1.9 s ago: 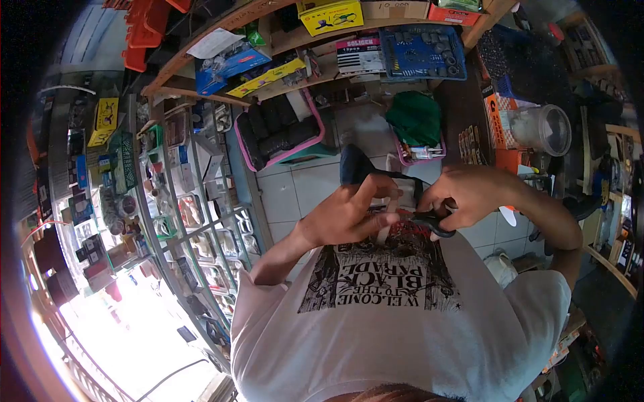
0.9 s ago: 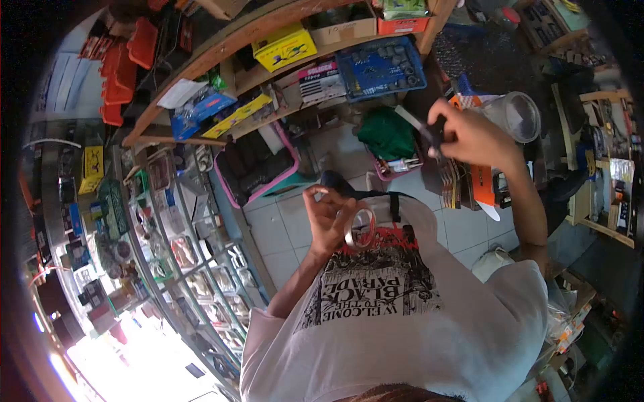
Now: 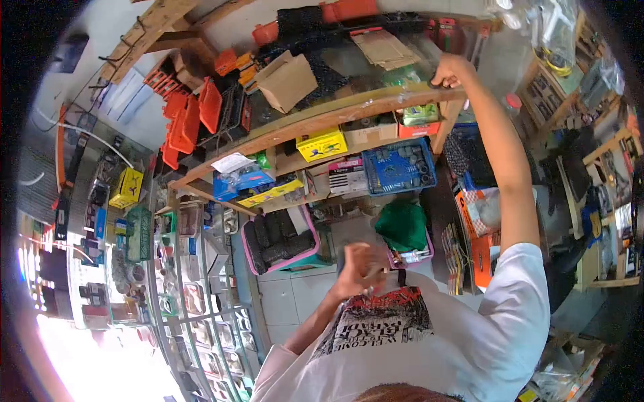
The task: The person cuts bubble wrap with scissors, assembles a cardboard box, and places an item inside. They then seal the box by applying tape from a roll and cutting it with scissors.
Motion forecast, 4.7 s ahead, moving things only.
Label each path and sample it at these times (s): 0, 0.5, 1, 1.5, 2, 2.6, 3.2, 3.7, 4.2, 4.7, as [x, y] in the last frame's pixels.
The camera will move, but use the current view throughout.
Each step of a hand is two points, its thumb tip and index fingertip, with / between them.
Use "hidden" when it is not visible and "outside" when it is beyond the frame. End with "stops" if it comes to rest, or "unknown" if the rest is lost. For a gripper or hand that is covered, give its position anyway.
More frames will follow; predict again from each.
roll of clear tape: [374, 279] [375, 273] [370, 274] [375, 266] [393, 126] [423, 66] stops
left hand: [386, 282]/[371, 247] [379, 261]/[367, 236] [370, 263]/[359, 243] [360, 247]/[353, 232] [361, 145]/[332, 117] [263, 130]/[259, 103] [252, 106]/[245, 81] [290, 68]/[277, 51] [284, 80]/[283, 67] [285, 81]/[283, 70]
right hand: [433, 80]/[444, 79] [405, 103]/[401, 84] [407, 100]/[400, 82] [414, 114]/[422, 80] [396, 107]/[396, 115] [392, 36]/[394, 29] [273, 86]/[282, 66] [306, 58]/[316, 45] [300, 64]/[308, 50] [297, 67]/[302, 53]

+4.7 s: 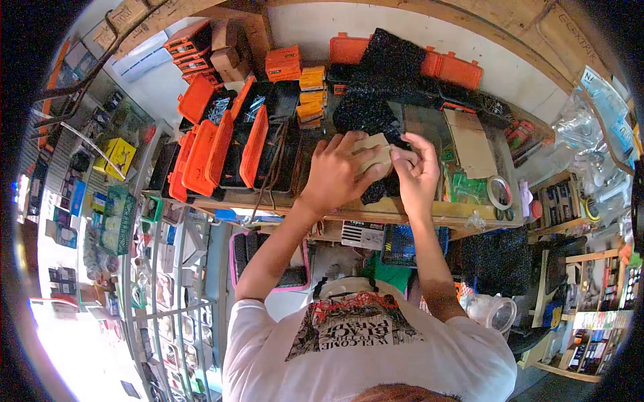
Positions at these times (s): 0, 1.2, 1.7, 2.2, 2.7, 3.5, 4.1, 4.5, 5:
right hand: [396, 154]/[408, 135] [394, 161]/[392, 137] [399, 156]/[411, 121] [409, 142]/[405, 131] [413, 144]/[407, 131] [408, 134]/[403, 131] [397, 144]/[400, 130] [397, 147]/[402, 134] [401, 151]/[405, 139]

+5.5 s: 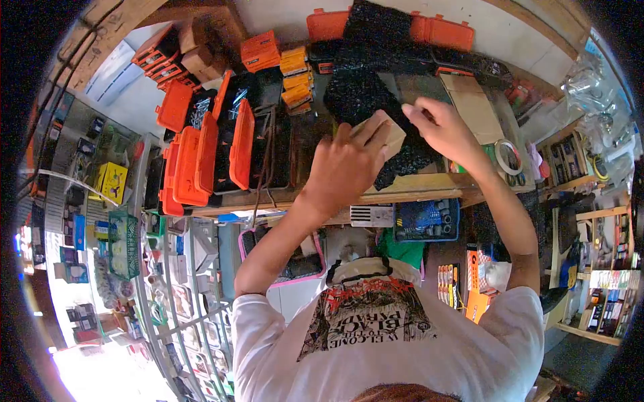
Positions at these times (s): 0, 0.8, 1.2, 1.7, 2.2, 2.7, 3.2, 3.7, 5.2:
small brown cardboard box: [376, 139] [373, 139] [370, 142] [371, 143] [380, 151] [385, 180] [387, 185] [387, 174] [360, 137]
left hand: [382, 152]/[382, 126] [379, 153]/[385, 125] [377, 150]/[378, 125] [376, 150]/[372, 125] [383, 178]/[393, 138] [402, 228]/[412, 188] [388, 231]/[435, 226] [388, 250]/[389, 186] [348, 150]/[352, 124]
right hand: [404, 113]/[412, 120] [398, 108]/[386, 124] [396, 126]/[401, 141] [383, 152]/[388, 123] [400, 160]/[400, 127] [418, 190]/[432, 191] [423, 210]/[433, 211] [383, 230]/[436, 159] [424, 134]/[420, 128]

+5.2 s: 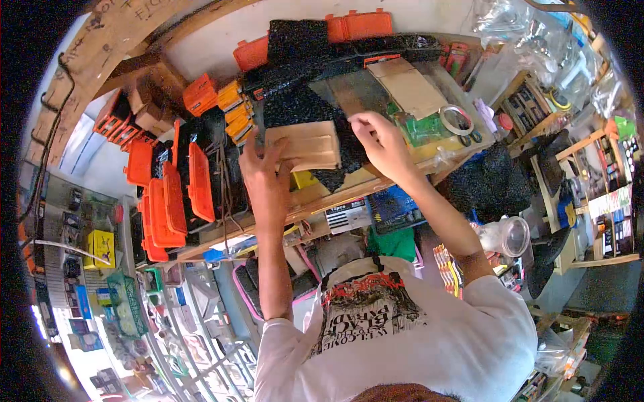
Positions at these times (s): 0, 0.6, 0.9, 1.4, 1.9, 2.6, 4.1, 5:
black-handled scissors: [467, 133] [467, 133] [467, 133] [467, 133] [467, 133] [469, 129] [351, 293] [474, 134]
roll of clear tape: [456, 121] [456, 118] [456, 121] [378, 207] [352, 287] [340, 299] [326, 303] [344, 294]
left hand: [290, 161]/[285, 137] [315, 162]/[291, 129] [364, 197]/[358, 165] [363, 195]/[365, 195] [340, 262]/[341, 261] [334, 270]/[341, 270] [325, 300]/[323, 273] [339, 276]/[315, 257]
right hand: [354, 125]/[351, 120] [457, 132]/[459, 124] [459, 147]/[464, 137] [377, 244]/[384, 230] [440, 195]/[440, 190] [468, 133]/[471, 117] [376, 298]/[361, 286] [474, 138]/[485, 136]

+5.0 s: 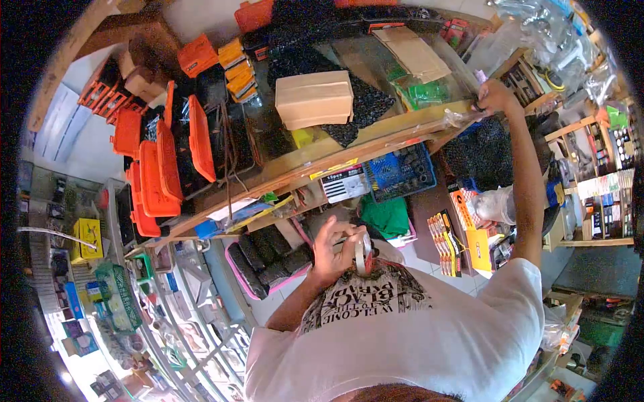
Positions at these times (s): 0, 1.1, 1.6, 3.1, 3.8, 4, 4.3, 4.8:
roll of clear tape: [363, 255] [406, 77] stops
left hand: [354, 237]/[332, 215] [358, 142]/[327, 93] [362, 142]/[348, 93] [348, 106]/[341, 76] [346, 108]/[341, 83] [341, 113]/[342, 87] stops
right hand: [477, 106]/[486, 105] [415, 95]/[410, 81] [368, 114]/[368, 82] [386, 81]/[370, 76] [360, 92]/[364, 91] [360, 96]/[365, 93] [355, 101]/[360, 97] [359, 116]/[354, 97]

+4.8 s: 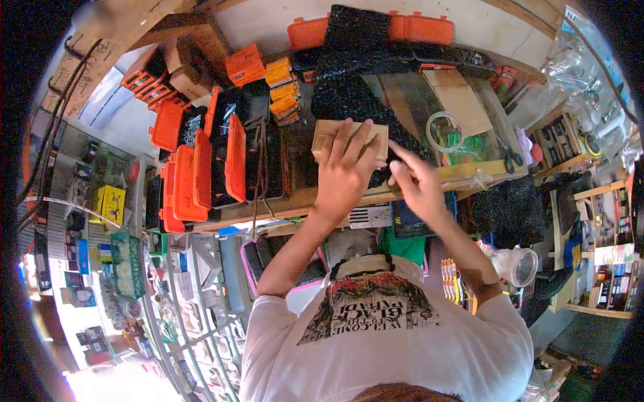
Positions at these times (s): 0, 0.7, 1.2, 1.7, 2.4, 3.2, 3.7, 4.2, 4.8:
small brown cardboard box: [350, 143] [351, 143] [352, 142] [350, 143] [350, 141] [403, 124] [383, 132] [372, 142] [372, 142]
left hand: [372, 161]/[376, 138] [373, 162]/[370, 145] [379, 164]/[370, 148] [379, 166]/[370, 147] [380, 161]/[384, 133] [354, 142]/[331, 121] [398, 206]/[393, 175] [370, 215]/[367, 191] [373, 249]/[375, 230]
right hand: [391, 167]/[390, 146] [378, 170]/[381, 133] [385, 179]/[384, 139] [388, 185]/[384, 135] [399, 165]/[414, 108] [419, 152]/[438, 96] [409, 145]/[384, 95] [456, 250]/[441, 246] [420, 226]/[432, 212]

